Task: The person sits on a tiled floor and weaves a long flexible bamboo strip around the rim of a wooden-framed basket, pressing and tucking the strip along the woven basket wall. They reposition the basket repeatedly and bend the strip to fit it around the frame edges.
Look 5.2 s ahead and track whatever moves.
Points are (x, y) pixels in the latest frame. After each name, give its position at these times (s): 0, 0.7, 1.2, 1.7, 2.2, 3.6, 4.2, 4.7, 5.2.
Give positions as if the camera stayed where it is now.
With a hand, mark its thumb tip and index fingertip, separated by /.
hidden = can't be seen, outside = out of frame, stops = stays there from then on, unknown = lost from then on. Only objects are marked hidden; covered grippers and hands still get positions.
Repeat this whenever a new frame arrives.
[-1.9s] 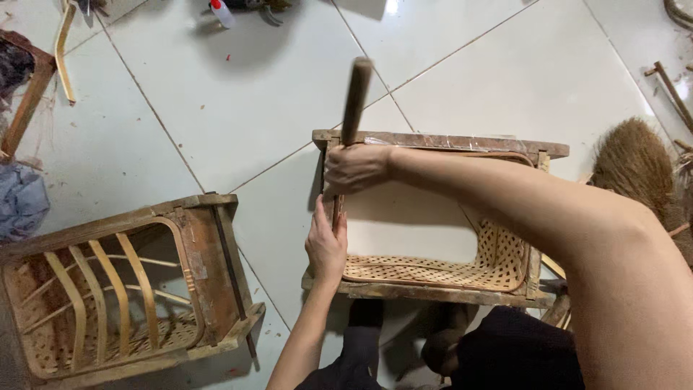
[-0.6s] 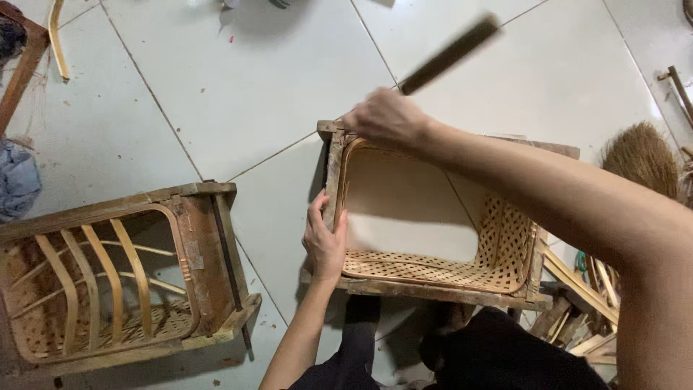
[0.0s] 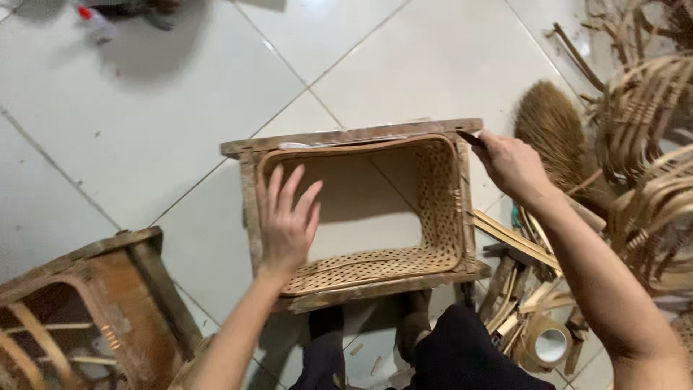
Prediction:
wooden-handled knife: (531, 179) (506, 215) (485, 287) (498, 322) (541, 302) (483, 302) (471, 315) (466, 319) (458, 315)
left hand: (319, 204)/(317, 181) (370, 191)/(374, 184) (401, 284)/(408, 273) (388, 288)/(398, 277) (380, 290)/(386, 279) (362, 291)/(362, 281) (363, 291)/(361, 280) (358, 309)/(364, 281) (362, 305)/(362, 283)
right hand: (471, 145)/(480, 145) (475, 190)/(481, 199) (460, 253)/(468, 260) (465, 276)/(463, 265) (456, 295)/(438, 263) (406, 296)/(389, 275) (405, 304)/(391, 275) (406, 307)/(393, 275) (479, 272)/(480, 248)

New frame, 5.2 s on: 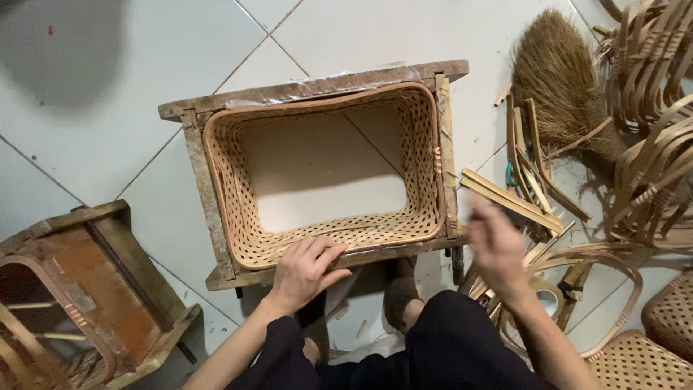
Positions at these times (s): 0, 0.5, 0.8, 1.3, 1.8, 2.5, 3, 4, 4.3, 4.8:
bamboo strip hoop: hidden hidden hidden hidden hidden outside outside (380, 145) (369, 148) (355, 146)
left hand: (341, 271)/(340, 248) (346, 256)/(346, 248) (349, 256)/(347, 249) (349, 260)/(346, 252) (322, 110)/(322, 80) (328, 212)/(330, 186) (362, 226)/(371, 203) (279, 235)/(277, 221) (276, 246)/(268, 237) (288, 267)/(273, 238)
right hand: (464, 233)/(467, 207) (461, 232)/(466, 208) (436, 239)/(443, 212) (439, 238)/(445, 218) (430, 238)/(436, 214) (646, 205)/(650, 211) (652, 201)/(661, 206) (372, 240)/(329, 222) (362, 240)/(319, 228) (333, 241)/(315, 234)

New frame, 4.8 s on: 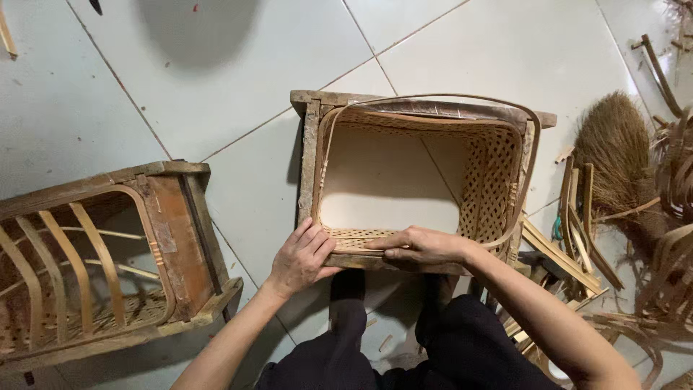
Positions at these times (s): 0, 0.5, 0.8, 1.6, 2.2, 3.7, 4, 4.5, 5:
woven basket in wooden frame: (417, 186) (417, 186) (417, 186) (417, 186) (407, 194) (407, 209) stops
bamboo strip hoop: (428, 175) (419, 185) (413, 179) (402, 187) (406, 176) (411, 190) (416, 190) (418, 193) (414, 196)
left hand: (337, 271)/(332, 241) (339, 278)/(330, 250) (334, 280)/(326, 252) (331, 279)/(323, 254) (341, 272)/(332, 246) (350, 283)/(333, 257) (340, 263)/(334, 254) (344, 289)/(334, 262) (343, 289)/(330, 264)
right hand: (388, 256)/(370, 246) (468, 185)/(467, 169) (534, 148)/(539, 153) (501, 211)/(519, 196) (497, 271)/(485, 248) (475, 300)/(462, 268) (320, 185)/(333, 172) (324, 190)/(330, 186) (412, 125)/(408, 105)

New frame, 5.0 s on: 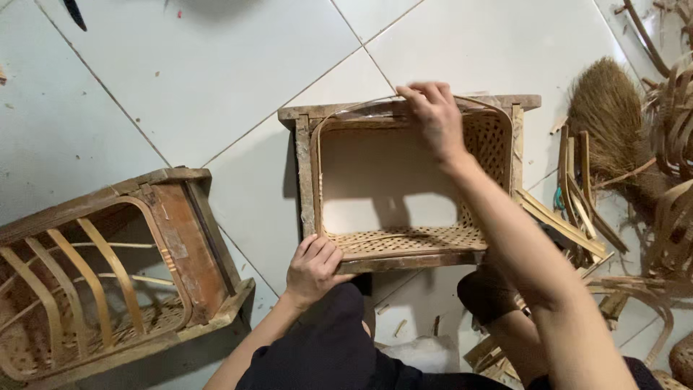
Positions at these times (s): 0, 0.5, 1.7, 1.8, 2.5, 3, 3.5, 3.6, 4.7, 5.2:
bamboo strip hoop: (414, 177) (411, 188) (413, 194) (415, 195) (418, 195) (410, 198) (404, 196) (402, 194) (417, 166) (482, 179)
left hand: (352, 277)/(337, 253) (307, 177)/(299, 170) (410, 159)/(413, 159) (413, 160)/(415, 158) (413, 161)/(416, 162) (411, 153)/(412, 155) (424, 153)/(418, 153) (423, 155)/(419, 152) (428, 134)/(419, 138) (473, 95)/(479, 88)
right hand: (404, 106)/(399, 86) (413, 131)/(405, 125) (313, 192)/(315, 173) (315, 191)/(317, 172) (319, 191)/(319, 176) (348, 214)/(337, 197) (504, 181)/(523, 166) (504, 181)/(522, 166) (554, 122)/(559, 129) outside

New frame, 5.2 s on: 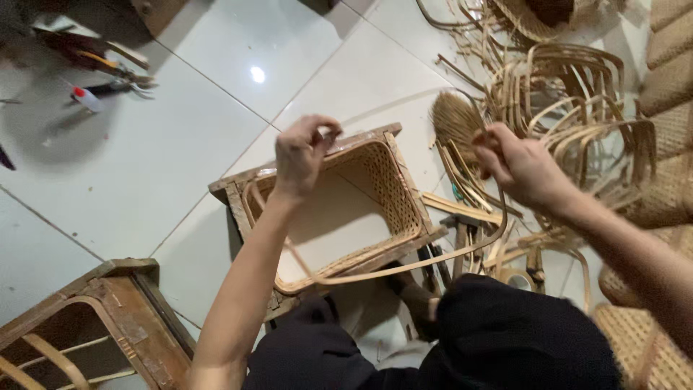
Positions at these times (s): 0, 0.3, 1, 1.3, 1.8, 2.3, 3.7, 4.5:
bamboo strip hoop: (379, 190) (364, 214) (353, 264) (358, 274) (359, 274) (346, 259) (429, 48) (429, 48)
left hand: (336, 130)/(337, 125) (322, 142)/(328, 132) (317, 192)/(322, 182) (313, 207)/(319, 203) (309, 199)/(318, 189) (308, 163)/(315, 154) (388, 292)/(385, 288) (375, 302)/(371, 299)
right hand: (483, 147)/(482, 142) (449, 156)/(440, 160) (417, 191)/(410, 202) (418, 196)/(408, 206) (417, 189)/(407, 197) (422, 177)/(409, 176) (545, 207)/(561, 198) (565, 205)/(575, 202)

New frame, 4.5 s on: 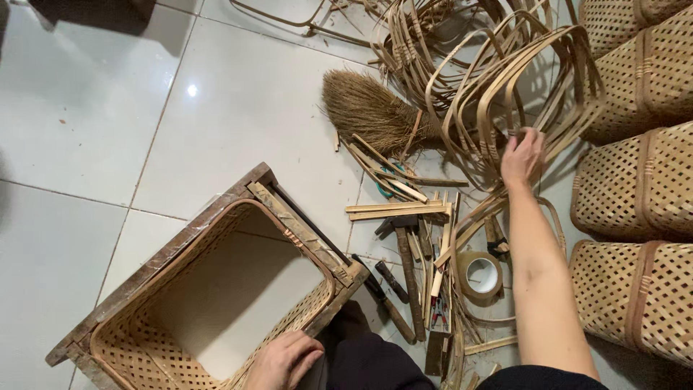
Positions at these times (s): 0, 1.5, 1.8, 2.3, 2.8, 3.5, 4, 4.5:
bamboo strip hoop: (541, 95) (214, 217) (225, 252) (216, 264) (218, 269) (222, 276) (207, 279) (213, 281)
left hand: (319, 353)/(315, 350) (100, 309)/(83, 285) (206, 358)/(197, 348) (226, 376)/(216, 370) (259, 380)/(228, 378) outside/(230, 386) outside outside
right hand: (508, 136)/(518, 129) (316, 276)/(270, 296) (289, 313)/(243, 329) (262, 343)/(236, 351) (250, 363)/(237, 364) (295, 174)/(309, 172) (268, 176)/(280, 172) (286, 182)/(302, 176)

